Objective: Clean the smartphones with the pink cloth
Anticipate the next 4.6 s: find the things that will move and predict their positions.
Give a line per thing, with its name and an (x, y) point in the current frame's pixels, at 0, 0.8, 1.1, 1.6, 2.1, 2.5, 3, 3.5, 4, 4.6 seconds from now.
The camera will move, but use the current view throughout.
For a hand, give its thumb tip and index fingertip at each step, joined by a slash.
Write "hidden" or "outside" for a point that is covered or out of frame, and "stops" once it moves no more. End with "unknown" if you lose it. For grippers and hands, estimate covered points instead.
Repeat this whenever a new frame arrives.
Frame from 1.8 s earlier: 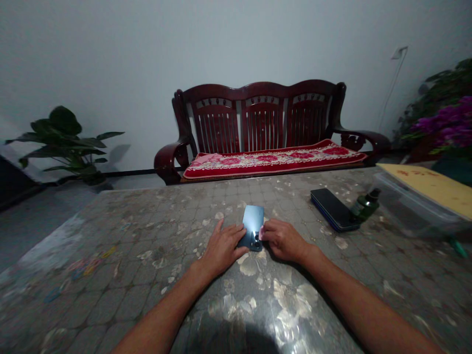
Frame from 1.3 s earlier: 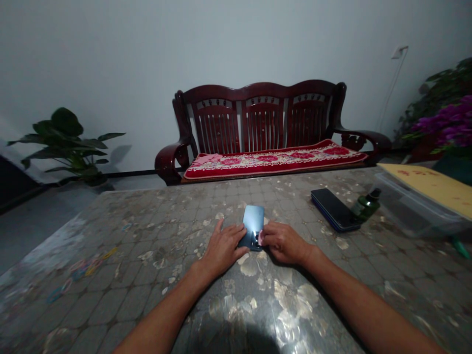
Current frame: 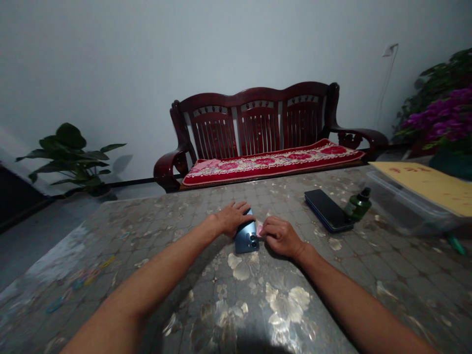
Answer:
small pink cloth: (260, 230) (258, 221) (259, 225) (261, 218) (262, 219) (258, 222) (249, 229) (244, 232) (250, 228) (259, 223)
left hand: (233, 234)/(255, 221) (231, 241)/(235, 224) (233, 240)/(235, 224) (238, 241)/(237, 225) (235, 248)/(239, 219) stops
right hand: (270, 235)/(261, 239) (264, 226)/(256, 228) (268, 230)/(259, 232) (267, 225)/(259, 225) (268, 225)/(261, 225) (262, 228)/(256, 226) (255, 233)/(248, 233) (250, 239)/(242, 237) (255, 235)/(247, 234) (264, 229)/(258, 229)

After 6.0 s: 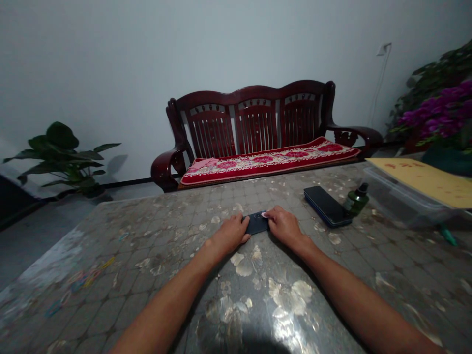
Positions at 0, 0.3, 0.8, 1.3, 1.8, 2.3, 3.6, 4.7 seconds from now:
blue smartphone: (255, 223) (253, 217) (243, 220) (235, 221) (233, 222) (233, 220) (226, 229) (227, 233)
small pink cloth: (265, 214) (267, 204) (259, 207) (245, 211) (245, 209) (246, 207) (234, 209) (232, 211)
left hand: (248, 236)/(249, 223) (243, 225)/(247, 221) (234, 227)/(238, 223) (233, 226)/(235, 227) (229, 229)/(229, 230) (226, 228)/(225, 231) (229, 237)/(233, 216) (231, 239)/(230, 219)
right hand: (271, 218)/(264, 215) (272, 206)/(265, 203) (266, 213)/(256, 211) (249, 219)/(241, 217) (250, 215)/(242, 215) (250, 213)/(242, 211) (246, 220)/(228, 215) (240, 216)/(228, 215)

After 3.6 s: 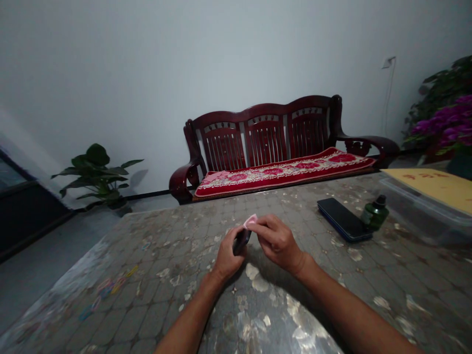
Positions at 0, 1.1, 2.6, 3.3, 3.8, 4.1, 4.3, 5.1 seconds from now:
blue smartphone: (241, 241) (243, 245) (237, 225) (238, 227) (240, 229) hidden hidden hidden
left hand: (244, 249)/(247, 228) (247, 251)/(246, 231) (230, 218)/(242, 210) (232, 222)/(243, 212) (234, 223)/(243, 213) unknown
right hand: (261, 231)/(245, 227) (256, 228)/(244, 227) (256, 233)/(239, 225) (253, 235)/(238, 231) (256, 234)/(240, 231) (257, 231)/(243, 228) (256, 234)/(243, 231) (252, 236)/(243, 233)

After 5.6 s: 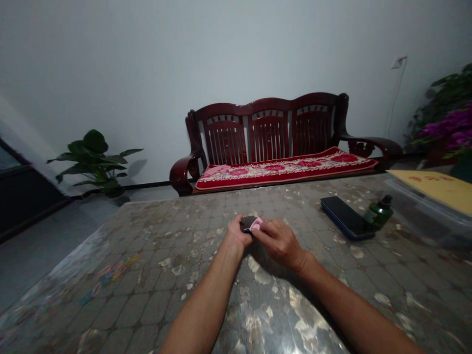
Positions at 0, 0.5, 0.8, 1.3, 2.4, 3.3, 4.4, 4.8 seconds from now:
blue smartphone: (249, 223) (254, 226) (258, 227) (258, 227) (269, 235) (269, 234) (274, 235) (274, 236)
small pink cloth: (256, 224) (263, 230) (267, 237) (267, 239) (279, 226) (274, 227) (281, 219) (273, 221)
right hand: (260, 235)/(251, 231) (268, 240)/(260, 238) (271, 250)/(262, 246) (271, 250)/(263, 245) (281, 225)/(277, 221) (275, 229)/(271, 225) (283, 222)/(277, 219) (279, 224)/(271, 224)

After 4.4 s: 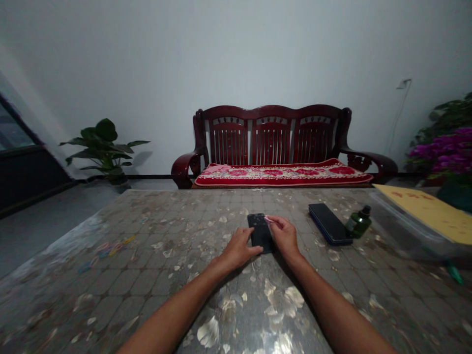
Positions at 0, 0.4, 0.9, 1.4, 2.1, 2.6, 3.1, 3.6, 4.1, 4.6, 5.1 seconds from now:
small pink cloth: (268, 218) (261, 221) (260, 214) (261, 213) (261, 218) (260, 218) (257, 218) (254, 217) (252, 214) stops
left hand: (259, 249)/(256, 231) (257, 257)/(258, 238) (255, 256)/(258, 239) stops
right hand: (269, 221)/(265, 219) (267, 223)/(259, 223) (264, 216)/(257, 218) (266, 216)/(258, 217) (267, 220)/(261, 223) (266, 220)/(260, 223) (263, 220)/(257, 223) (259, 219)/(254, 221) (256, 217)/(251, 218) stops

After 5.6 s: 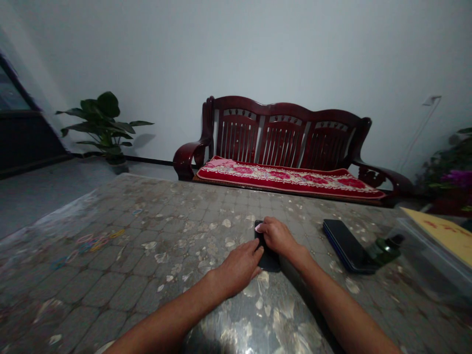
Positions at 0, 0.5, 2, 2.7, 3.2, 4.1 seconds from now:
small pink cloth: (259, 227) (263, 232) (270, 238) (270, 239) (270, 249) (284, 236)
left hand: (258, 270)/(265, 253) (258, 270)/(264, 253) (255, 270)/(263, 251) (257, 269)/(263, 252) (255, 270)/(263, 251) (257, 242)/(274, 241)
right hand: (266, 232)/(257, 233) (271, 236)/(261, 238) (277, 243)/(266, 243) (279, 247)/(266, 243) (279, 254)/(266, 254) (285, 240)/(280, 236)

